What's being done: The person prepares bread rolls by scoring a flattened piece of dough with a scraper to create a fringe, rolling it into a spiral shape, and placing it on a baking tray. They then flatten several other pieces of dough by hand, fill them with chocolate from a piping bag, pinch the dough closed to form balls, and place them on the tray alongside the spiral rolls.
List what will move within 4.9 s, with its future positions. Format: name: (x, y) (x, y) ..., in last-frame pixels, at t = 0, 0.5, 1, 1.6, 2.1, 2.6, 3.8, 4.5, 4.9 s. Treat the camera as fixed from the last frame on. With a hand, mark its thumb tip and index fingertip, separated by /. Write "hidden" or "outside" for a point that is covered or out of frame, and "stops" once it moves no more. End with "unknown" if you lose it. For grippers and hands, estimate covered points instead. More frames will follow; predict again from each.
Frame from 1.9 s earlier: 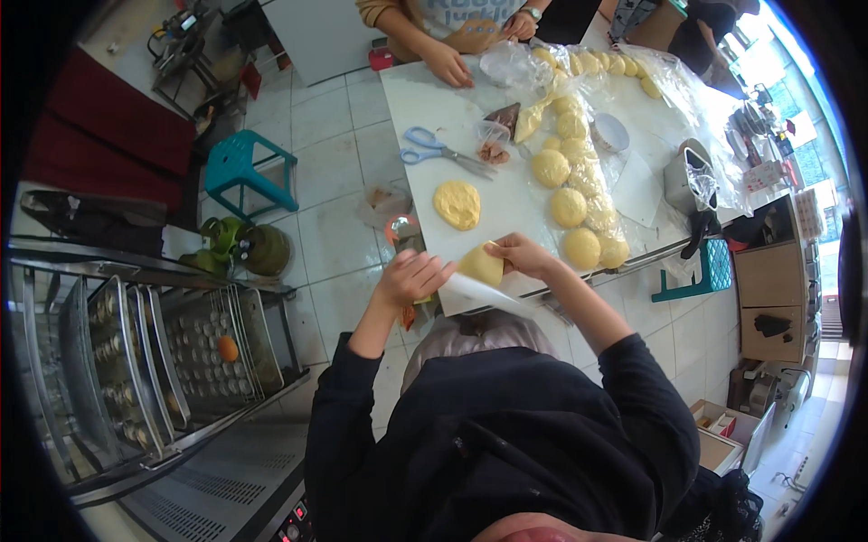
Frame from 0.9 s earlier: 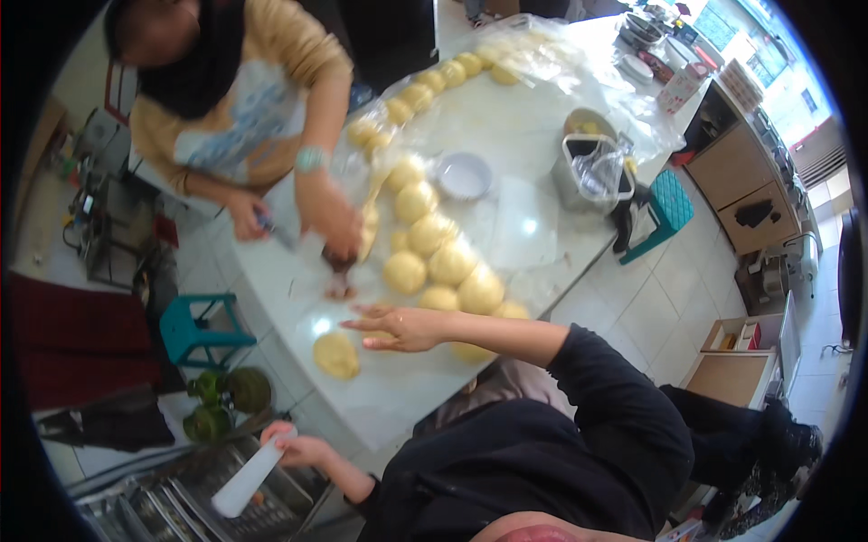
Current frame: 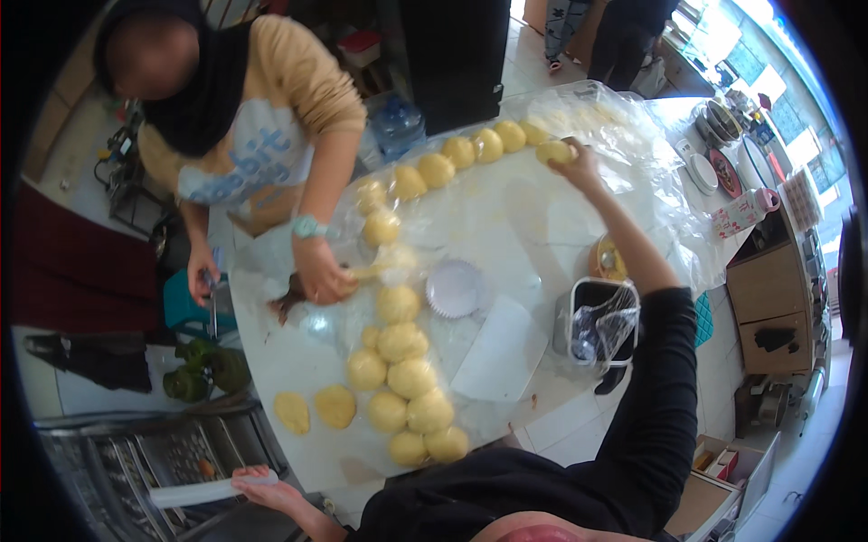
white rolling pin: (210, 491) (262, 428) (329, 431) (316, 462) (228, 473) (214, 465) (234, 422) (221, 428) (315, 449)
yellow dough piece: (556, 153) (319, 454) (325, 437) (327, 433) (320, 450) (314, 341) (307, 350) stops
yellow dough piece: hidden hidden hidden hidden hidden hidden hidden (416, 341) (320, 458)
left hand: (230, 481)/(243, 466) (269, 455)/(258, 446) (307, 419)/(285, 398) (295, 466)/(287, 461) (239, 485)/(230, 484) (227, 476)/(219, 472) (268, 423)/(266, 410) (252, 451)/(251, 443) (295, 459)/(286, 446)
right hand: (545, 162)/(555, 139) (340, 462)/(314, 442) (343, 416)/(335, 392) (335, 427)/(335, 399) (322, 439)/(320, 425) (331, 363)/(328, 341) (560, 136)/(590, 140) (421, 360)/(408, 320) (340, 467)/(316, 443)

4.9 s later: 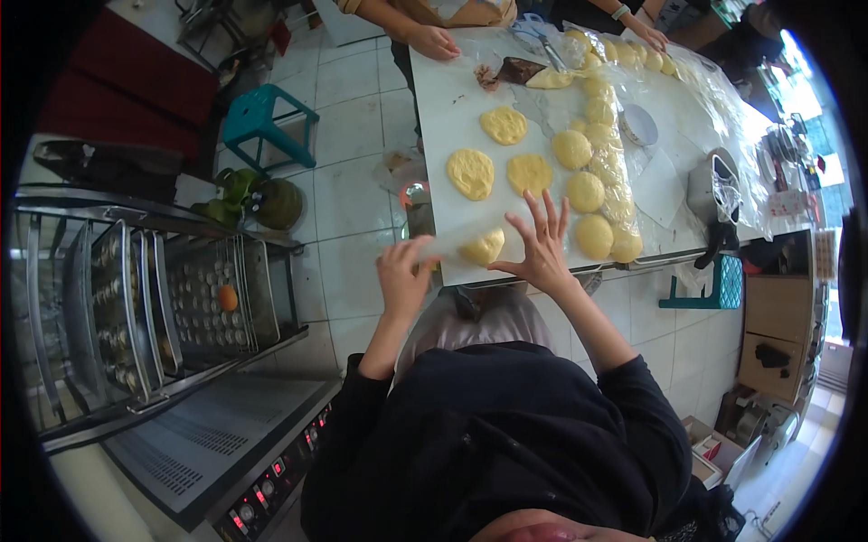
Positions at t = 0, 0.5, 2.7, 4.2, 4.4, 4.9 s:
white rolling pin: (465, 240) (483, 216) (682, 173) (679, 195) stops
yellow dough piece: (483, 245) (483, 231) (499, 235) (499, 235) (499, 235) (509, 236)
left hand: (432, 251)/(419, 235) (469, 196)/(449, 163) (594, 241)/(599, 222) (394, 213)/(393, 180) (419, 207)/(427, 179) (491, 250)/(497, 215)
right hand: (496, 265)/(499, 216) (515, 201)/(528, 167) (653, 197)/(671, 185) (513, 175)/(492, 148) (511, 210)/(489, 180) (514, 252)/(516, 213)

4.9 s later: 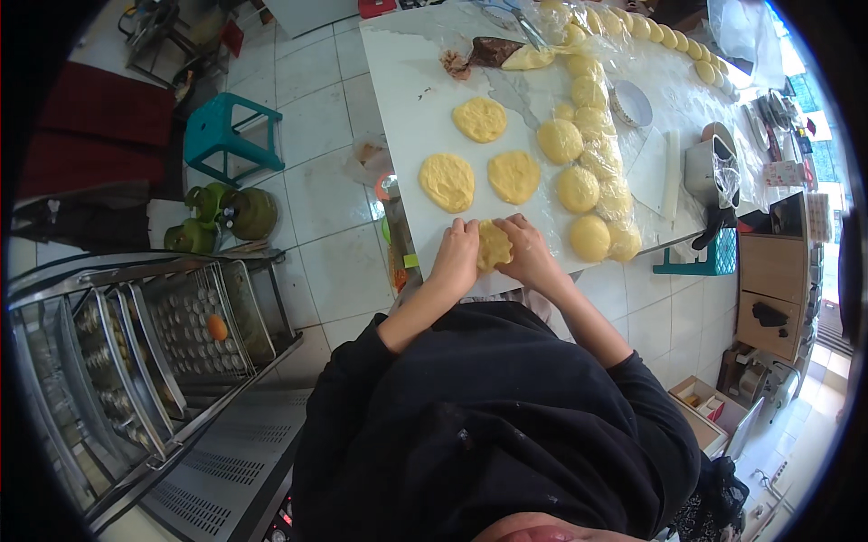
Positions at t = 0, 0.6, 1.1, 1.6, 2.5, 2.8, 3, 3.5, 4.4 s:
yellow dough piece: (514, 176) (514, 176) (514, 176) (514, 176) (514, 176) (514, 176) (514, 176) (517, 175) (493, 199)
yellow dough piece: (492, 245) (486, 243) (488, 242) (474, 267) (465, 234) (467, 234) (483, 245) stops
left hand: (475, 259)/(478, 221) (471, 247)/(471, 226) (455, 228)/(453, 213) (458, 236)/(482, 245) (460, 238)/(461, 210) (469, 239)/(467, 214) (489, 255)/(489, 227) (497, 188)/(506, 158) (476, 175)/(492, 181)
right hand: (500, 259)/(498, 217) (499, 252)/(491, 242) (494, 239)/(484, 226) (488, 252)/(480, 240) (483, 234)/(480, 223) (483, 239)/(482, 229) (518, 213)/(525, 190) (520, 195)/(520, 163) (515, 200)/(512, 190)

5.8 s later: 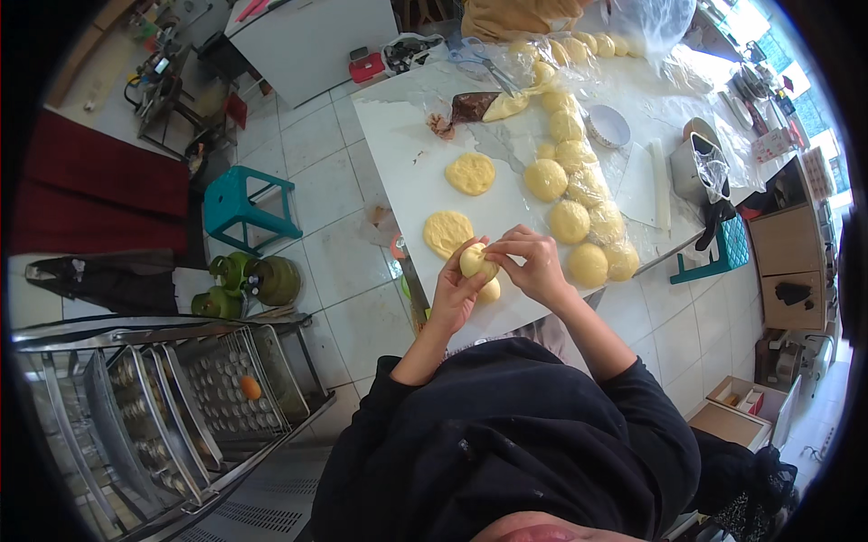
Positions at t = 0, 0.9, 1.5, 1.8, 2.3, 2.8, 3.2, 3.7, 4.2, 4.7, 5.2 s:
yellow dough piece: (448, 232) (448, 232) (448, 232) (448, 232) (448, 232) (448, 232) (451, 236) (452, 237) (451, 233) (461, 295) (552, 337)
yellow dough piece: (477, 262) (483, 262) (470, 258) (469, 259) (478, 261) (514, 248) stops
left hand: (475, 264)/(471, 233) (465, 260)/(471, 240) (483, 269)/(463, 241) (466, 261)/(462, 237) (476, 259)/(475, 233) (481, 261)/(470, 217) (453, 258)/(439, 216) (446, 240)/(444, 214) (448, 234)/(439, 221) (447, 270)/(468, 269) (512, 321)/(520, 298)
right hand: (493, 255)/(491, 244) (496, 261)/(489, 254) (489, 257)/(484, 244) (493, 249)/(487, 235) (496, 253)/(498, 241) (505, 226)/(504, 193) (471, 245)/(453, 212) (469, 235)/(461, 227) (465, 232)/(455, 222) (478, 277)/(469, 263) (547, 309)/(536, 303)

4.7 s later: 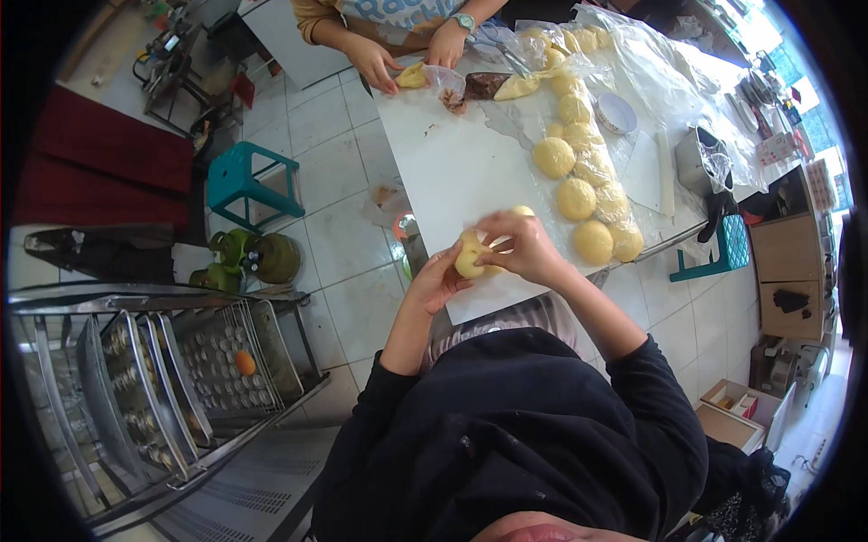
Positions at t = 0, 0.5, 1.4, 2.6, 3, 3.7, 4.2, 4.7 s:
yellow dough piece: (471, 255) (548, 298) (582, 349) (464, 327) (471, 330) (504, 341) (612, 331) (609, 314)
left hand: (453, 238)/(474, 240) (518, 292)/(525, 271) (540, 339)/(533, 312) (457, 319)/(451, 287) (458, 312)/(463, 280) (500, 335)/(489, 301) (575, 324)/(562, 286) (578, 308)/(569, 279)
right hand: (486, 244)/(478, 230) (553, 281)/(543, 273) (577, 330)/(570, 326) (482, 314)/(481, 301) (488, 317)/(479, 303) (515, 323)/(515, 309) (586, 319)/(585, 309) (619, 288)/(611, 278)

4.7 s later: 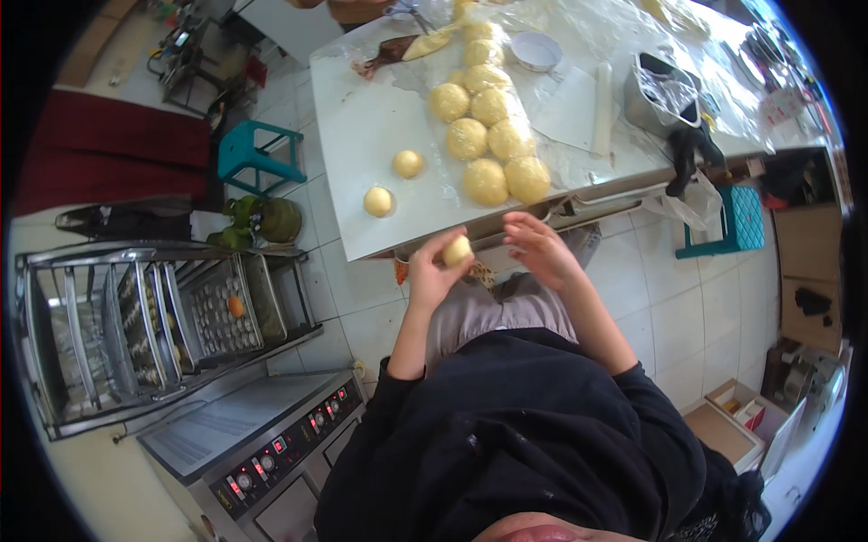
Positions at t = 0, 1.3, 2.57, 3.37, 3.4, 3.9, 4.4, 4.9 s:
yellow dough piece: (456, 251) (399, 194) stops
yellow dough piece: (407, 164) (407, 164) (415, 167) (374, 214) (372, 214) (369, 212) (369, 207) (384, 204)
yellow dough piece: (378, 202) (351, 207) (348, 203) (313, 196) (313, 196) (313, 196) (313, 196) hidden
left hand: (468, 252)/(461, 222) (360, 209)/(377, 205) (387, 216)/(383, 191) (363, 202)/(386, 193) (361, 202)/(384, 193) (366, 216)/(373, 193) (381, 223)/(366, 190) (384, 215)/(383, 190)
right hand: (509, 230)/(504, 220) (374, 218)/(372, 207) (416, 167)/(416, 144) (380, 216)/(379, 203) (380, 215)/(378, 204) (379, 214)/(378, 201) (381, 206)/(384, 199) (396, 199)/(395, 193)

